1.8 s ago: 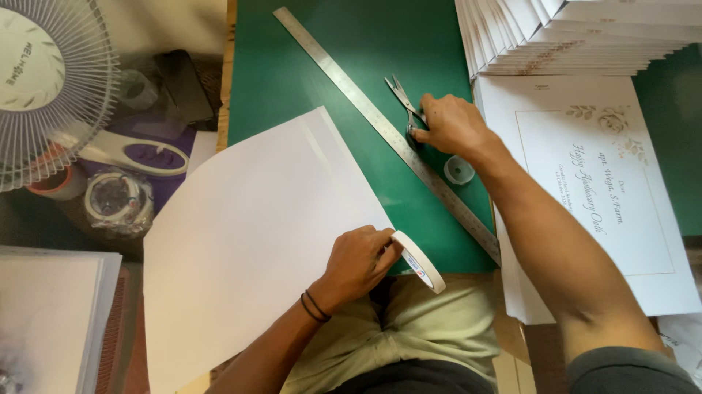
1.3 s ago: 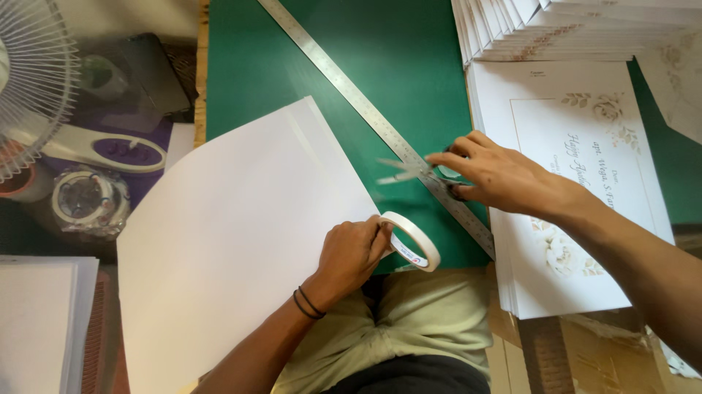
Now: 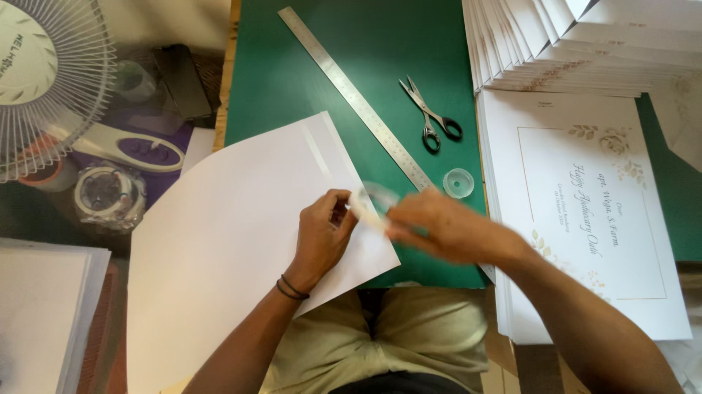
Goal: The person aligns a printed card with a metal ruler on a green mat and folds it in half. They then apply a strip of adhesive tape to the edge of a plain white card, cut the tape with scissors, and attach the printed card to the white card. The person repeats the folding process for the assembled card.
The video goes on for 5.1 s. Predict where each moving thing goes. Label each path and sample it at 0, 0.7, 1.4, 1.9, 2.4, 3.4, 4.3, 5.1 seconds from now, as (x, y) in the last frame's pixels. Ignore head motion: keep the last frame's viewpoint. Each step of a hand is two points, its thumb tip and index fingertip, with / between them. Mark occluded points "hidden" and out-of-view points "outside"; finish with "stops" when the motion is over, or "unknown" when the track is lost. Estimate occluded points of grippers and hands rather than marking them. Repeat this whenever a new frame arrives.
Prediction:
white tape roll: (373, 210) (447, 118) stops
floral printed card: (252, 252) (245, 246) (256, 217) (386, 227) (377, 267) (441, 376) (339, 268) (349, 256)
plain white card: hidden (359, 233) (368, 243) (405, 24) hidden hidden hidden hidden
left hand: (364, 211)/(356, 202) (272, 267)/(276, 234) (175, 334)/(185, 335) (199, 281)/(168, 228) (214, 255)/(180, 209) outside (173, 101)/(190, 140) (278, 146)/(271, 132)
right hand: (393, 237)/(395, 234) (383, 209)/(369, 185) (322, 316)/(299, 330) (483, 221)/(481, 182) (506, 259)/(493, 243) outside/(690, 299) (412, 85)/(424, 106) (311, 141)/(301, 135)

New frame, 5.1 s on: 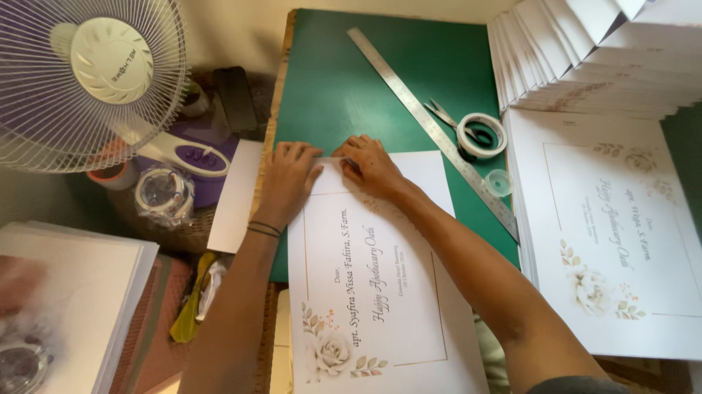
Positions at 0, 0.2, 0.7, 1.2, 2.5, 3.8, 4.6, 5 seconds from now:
left hand: (320, 168)/(314, 155) (325, 166)/(322, 164) (306, 198)/(290, 169) (311, 203)/(293, 177) (324, 200)/(298, 178) stops
right hand: (346, 166)/(337, 160) (345, 168)/(339, 163) (404, 175)/(406, 166) (332, 199)/(320, 181) (293, 163)/(302, 160) (306, 165)/(315, 167) (444, 196)/(444, 190) (306, 167)/(311, 169)

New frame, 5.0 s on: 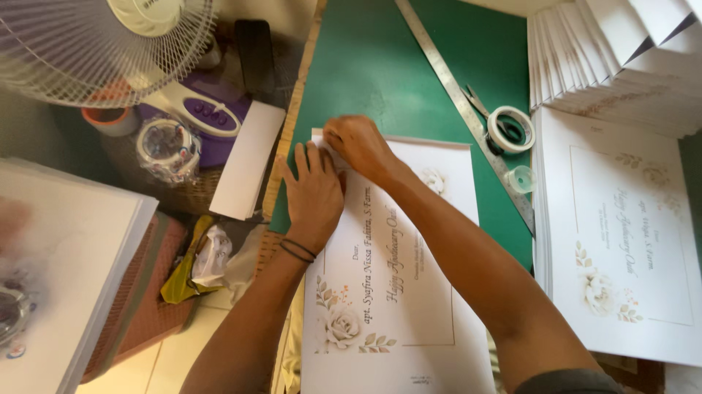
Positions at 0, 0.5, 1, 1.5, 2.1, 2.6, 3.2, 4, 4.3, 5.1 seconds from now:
right hand: (329, 135)/(334, 138) (322, 129)/(324, 119) (323, 127)/(327, 132) (321, 125)/(328, 124) (321, 130)/(326, 126) (323, 124)/(327, 127) (314, 129)/(320, 128) (330, 124)/(339, 127) (355, 129)/(357, 132) (363, 166)/(367, 160)

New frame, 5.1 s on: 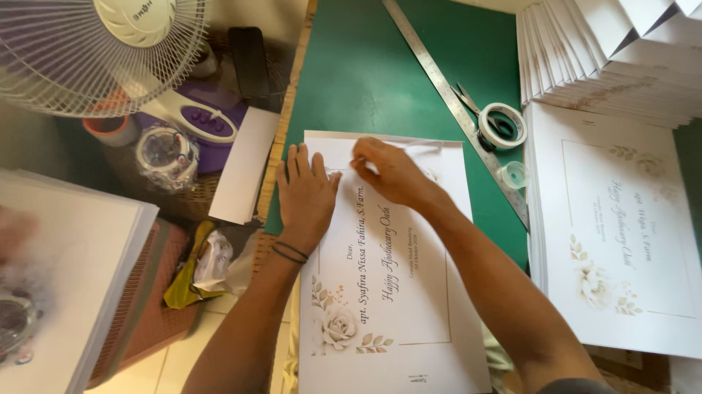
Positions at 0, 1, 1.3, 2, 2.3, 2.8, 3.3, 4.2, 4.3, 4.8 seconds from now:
floral printed card: (386, 254) (385, 255) (382, 255) (378, 255) (381, 259) (377, 255) (377, 258) (373, 248) (370, 248) (379, 257)
left hand: (338, 176)/(316, 155) (345, 176)/(321, 150) (342, 177)/(318, 152) (334, 175)/(315, 151) (327, 167)/(309, 148) (326, 161)/(321, 136) (325, 170)/(302, 141) (307, 161)/(305, 144) (308, 162)/(302, 142) (313, 159)/(291, 136)
right hand: (355, 166)/(358, 160) (424, 163)/(424, 163) (645, 174)/(649, 173) unknown

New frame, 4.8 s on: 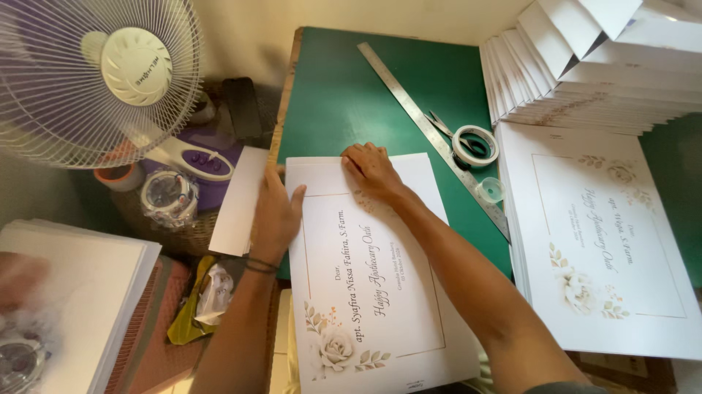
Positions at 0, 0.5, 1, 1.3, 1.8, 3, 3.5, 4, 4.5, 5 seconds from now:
floral printed card: (375, 271) (375, 264) (374, 267) (375, 270) (374, 264) (373, 267) (374, 271) (359, 272) (361, 276) (352, 274)
left hand: (305, 186)/(283, 167) (329, 173)/(330, 162) (299, 194)/(282, 173) (298, 201)/(284, 178) (309, 199)/(286, 177) (313, 201)/(294, 179) (319, 203)/(297, 180) (318, 201)/(307, 182) (309, 194)/(305, 173) (356, 254)/(330, 215)
right hand: (344, 161)/(342, 162) (340, 177)/(340, 167) (404, 177)/(408, 170) (304, 182)/(296, 174) (284, 161)/(282, 146) (304, 148)/(310, 151) (654, 166)/(669, 151) (627, 159)/(655, 132) (326, 186)/(325, 179) (366, 255)/(387, 222)

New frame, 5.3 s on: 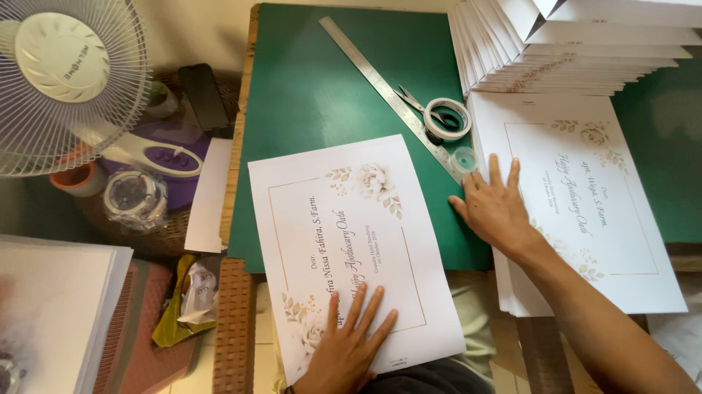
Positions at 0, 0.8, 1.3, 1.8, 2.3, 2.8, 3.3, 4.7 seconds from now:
metal ruler: (400, 109) (417, 144) (346, 157) (343, 156) (341, 157) (342, 153) (336, 165) (324, 125)
floral printed card: (349, 252) (319, 198) (322, 183) (321, 188) (318, 186) (317, 182) (315, 184) (323, 183)
left hand: (379, 381)/(398, 306) (346, 322)/(355, 243) (337, 122)/(302, 89) (327, 117)/(309, 87) (327, 118)/(308, 87) (329, 113)/(311, 83) (341, 185)/(321, 113) (345, 177)/(321, 106)
right hand: (449, 199)/(468, 178) (484, 240)/(467, 213) (369, 271)/(377, 237) (366, 275)/(370, 236) (365, 275)/(375, 226) (368, 273)/(375, 228) (387, 264)/(399, 221) (373, 311)/(397, 245)

